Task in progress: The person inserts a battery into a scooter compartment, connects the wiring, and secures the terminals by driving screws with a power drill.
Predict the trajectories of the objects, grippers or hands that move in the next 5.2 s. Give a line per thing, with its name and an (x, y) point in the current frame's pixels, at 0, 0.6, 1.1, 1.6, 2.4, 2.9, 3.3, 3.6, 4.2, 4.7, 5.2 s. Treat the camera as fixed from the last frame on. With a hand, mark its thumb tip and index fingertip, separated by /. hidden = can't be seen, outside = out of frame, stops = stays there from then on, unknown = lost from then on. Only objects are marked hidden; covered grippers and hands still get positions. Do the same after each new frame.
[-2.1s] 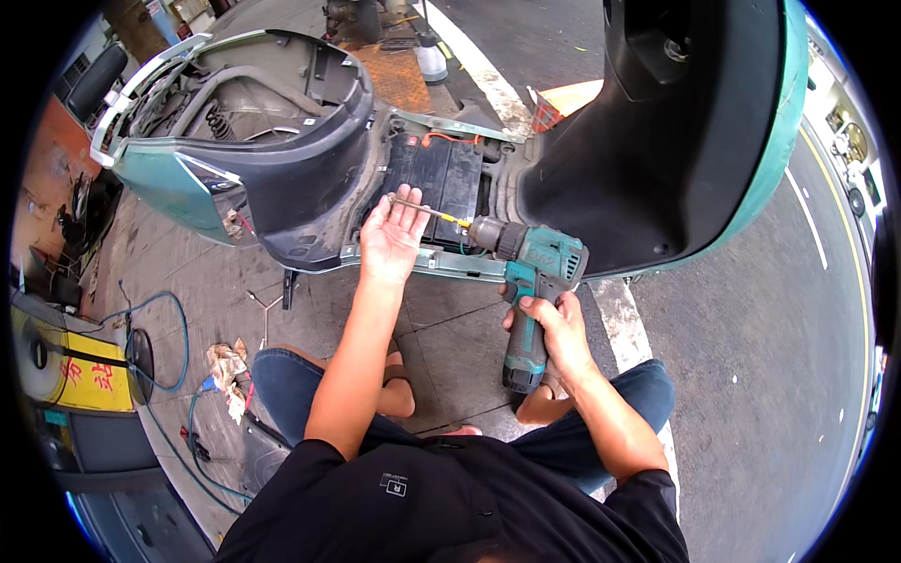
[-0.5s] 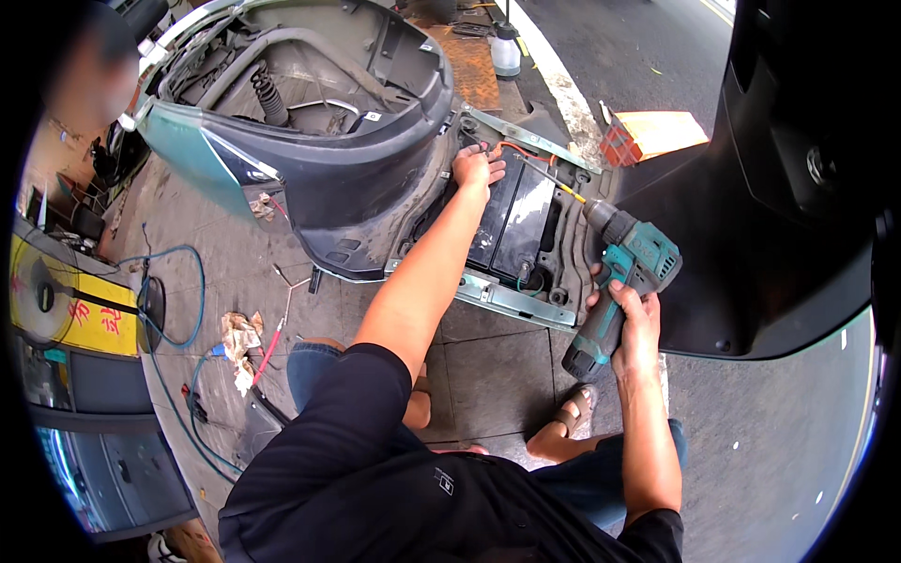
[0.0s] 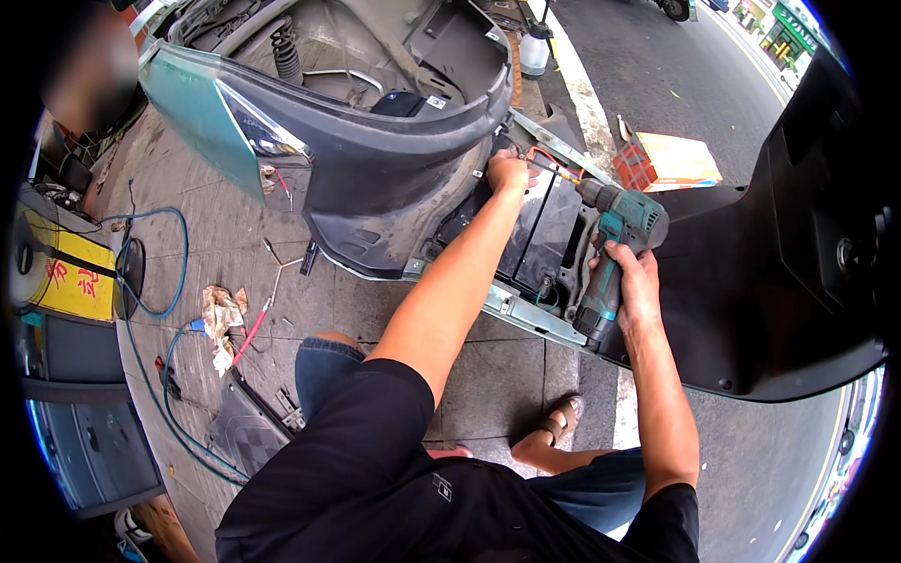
teal cordless drill with long bit: (621, 232) (614, 167) (621, 214) (619, 214) (619, 219) (624, 213) (616, 186) (634, 193) (641, 183) (642, 165) (623, 120)
right hand: (612, 243)/(604, 237) (607, 195)/(618, 183) (609, 232)/(615, 221) (607, 230)/(612, 220) (603, 240)/(614, 227) (611, 229)/(614, 223) (610, 208)/(614, 198) (624, 210)/(626, 202) (632, 197)/(628, 193) (636, 181)/(636, 178) (622, 141)/(624, 139)

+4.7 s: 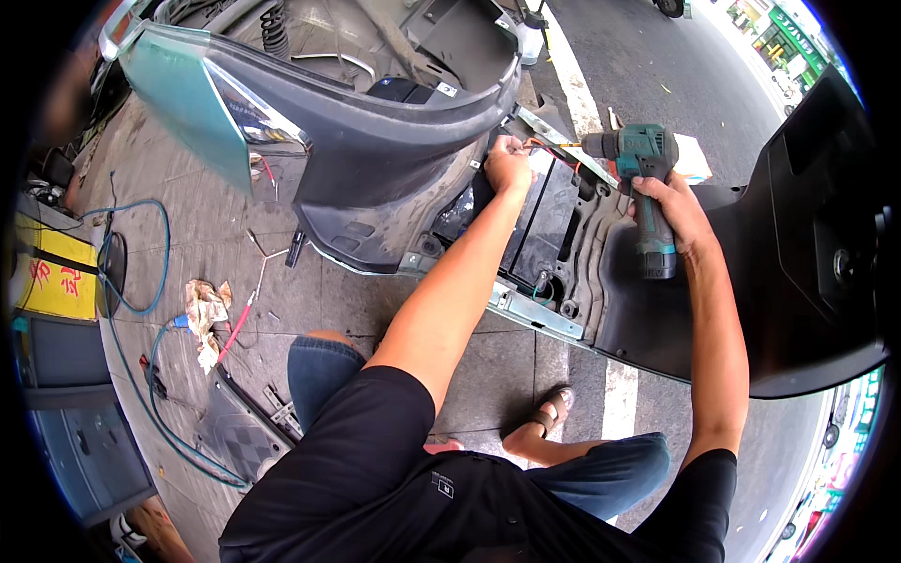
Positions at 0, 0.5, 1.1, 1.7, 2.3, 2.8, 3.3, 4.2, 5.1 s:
teal cordless drill with long bit: (643, 162) (628, 116) (608, 95) (607, 97) (609, 101) (608, 104) (605, 93) (599, 96) (585, 79)
left hand: (520, 151)/(519, 144) (525, 144)/(516, 140) (527, 152)/(517, 140) (524, 152)/(516, 137) (523, 150)/(512, 137) (496, 127)/(504, 121) (492, 114)/(499, 110) (511, 123)/(514, 121) (486, 117)/(502, 107)
right hand: (637, 178)/(636, 174) (627, 138)/(627, 135) (607, 120)/(611, 115) (606, 121)/(614, 117) (607, 123)/(615, 122) (602, 117)/(607, 121) (600, 111)/(604, 108) (596, 107)/(599, 114) (573, 90)/(571, 91)

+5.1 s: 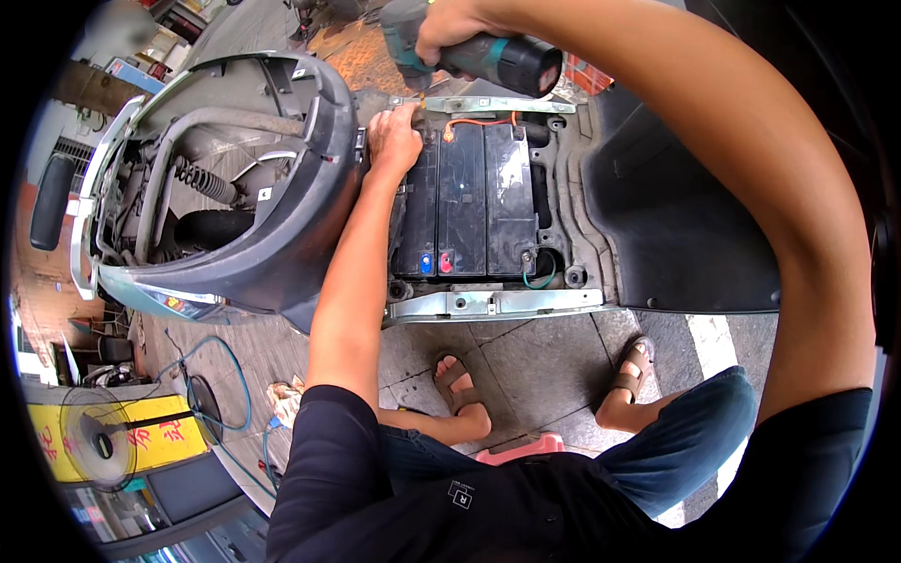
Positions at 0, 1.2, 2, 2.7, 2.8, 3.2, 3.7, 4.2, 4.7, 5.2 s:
teal cordless drill with long bit: (436, 39) (430, 43) (428, 45) (439, 63) (438, 76) (442, 67) (446, 56) (449, 52) (614, 111) (639, 267)
left hand: (407, 128)/(416, 108) (424, 127)/(434, 122) (419, 136)/(427, 123) (421, 134)/(426, 123) (420, 133)/(425, 121) (422, 134)/(427, 120) (425, 138)/(429, 123) (432, 137)/(432, 125) (439, 134)/(437, 129) (428, 134)/(424, 131)
right hand: (429, 61)/(437, 59) (419, 72)/(423, 66) (422, 66)/(433, 59) (430, 70)/(441, 63) (427, 69)/(439, 67) (440, 61)/(451, 62) (444, 67)/(455, 66) (455, 72)/(458, 53) (588, 138)/(597, 121) (628, 308)/(635, 270)

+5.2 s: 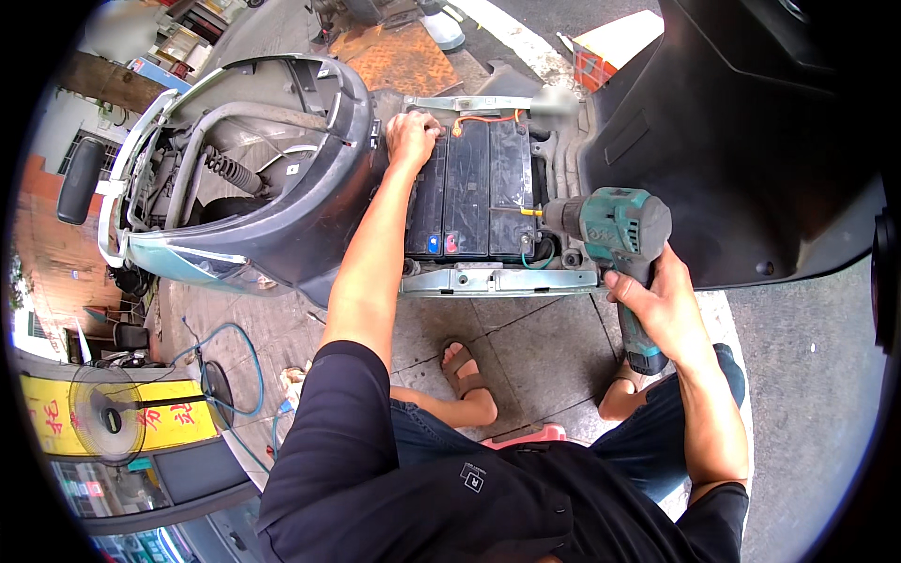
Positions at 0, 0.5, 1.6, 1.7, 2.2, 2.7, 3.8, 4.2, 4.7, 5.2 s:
teal cordless drill with long bit: (622, 239) (597, 245) (615, 274) (614, 291) (543, 337) (539, 355) (552, 352) (610, 380) (614, 397) (627, 392)
left hand: (438, 131)/(434, 128) (435, 132)/(432, 130) (383, 270)/(391, 237) (296, 331)/(296, 312) (231, 358)/(238, 360) (147, 174)/(133, 167) (151, 265)/(143, 250) (391, 486)/(394, 483) (431, 486)/(439, 492) (391, 483)/(390, 485)
right hand: (612, 277)/(620, 244) (594, 285)/(601, 246) (609, 306)/(609, 275) (605, 321)/(603, 289) (544, 362)/(554, 332) (543, 376)/(556, 341) (565, 372)/(564, 339) (570, 366)/(568, 334) (568, 363)/(565, 344) (583, 354)/(584, 336)

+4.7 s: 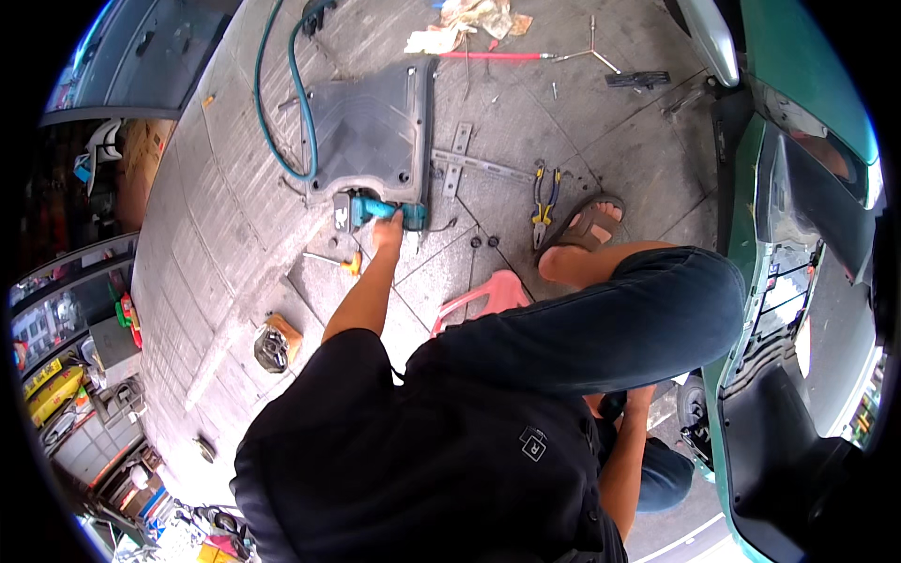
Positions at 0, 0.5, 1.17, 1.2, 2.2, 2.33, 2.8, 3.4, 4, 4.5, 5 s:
teal cordless drill with long bit: (614, 405) (614, 411) (620, 416) (621, 416) (618, 412) (616, 411) (614, 412) (617, 416) (639, 402) (661, 387) (726, 465)
dark checkered floorboard cover: (370, 131) (370, 131) (370, 131) (370, 131) (351, 123) (339, 122) (315, 160) (332, 172) stops
small red terminal cap: hidden (387, 186) (494, 184) (529, 230) (529, 230) (529, 230) (529, 230) (529, 230) (529, 230) hidden hidden
left hand: (401, 211)/(391, 220) (384, 161)/(376, 159) (462, 195)/(466, 184) (474, 203)/(479, 193) (345, 179)/(348, 182) (316, 173)/(319, 178) (274, 223)/(277, 230) (291, 218)/(287, 222) (411, 135)/(404, 131) (528, 138)/(528, 138) (827, 298)/(820, 296)
right hand: (638, 357)/(649, 346) (644, 366)/(650, 357) (650, 368)/(655, 361) (651, 367)/(655, 360) (650, 361)/(654, 354) (649, 364)/(653, 356) (647, 363)/(650, 356) (648, 370)/(650, 364) (642, 394)/(642, 388) (661, 381)/(659, 374) (713, 475)/(727, 442)

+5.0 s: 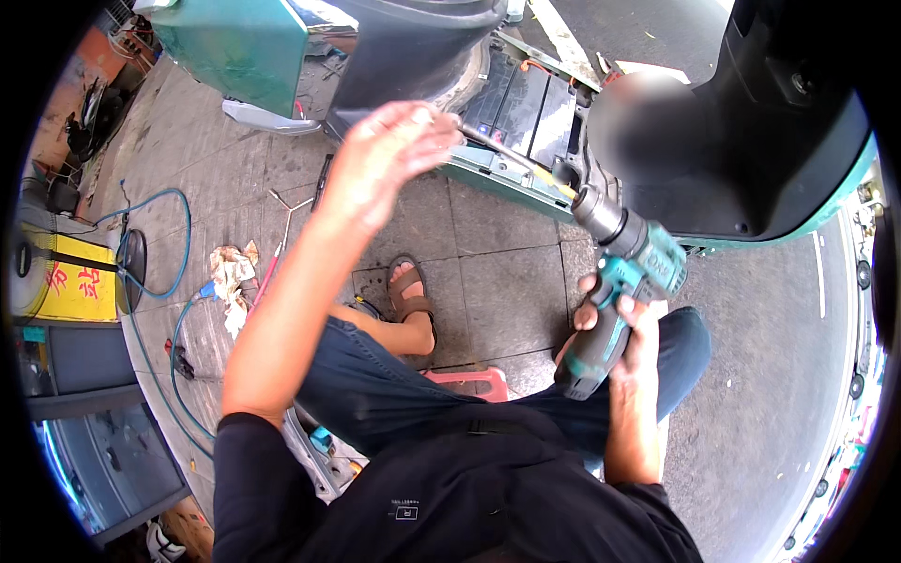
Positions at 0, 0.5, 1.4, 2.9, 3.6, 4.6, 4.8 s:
teal cordless drill with long bit: (631, 270) (648, 284) (625, 113) (587, 60) (597, 74) stops
left hand: (423, 111)/(436, 112) (510, 166)/(523, 162) (510, 142)/(520, 132) (543, 131)/(545, 124) (611, 19)/(614, 39) stops
right hand: (624, 301)/(605, 260) (644, 297)/(628, 282) (617, 130)/(621, 136) (587, 83)/(594, 85) (596, 88)/(615, 93) stops

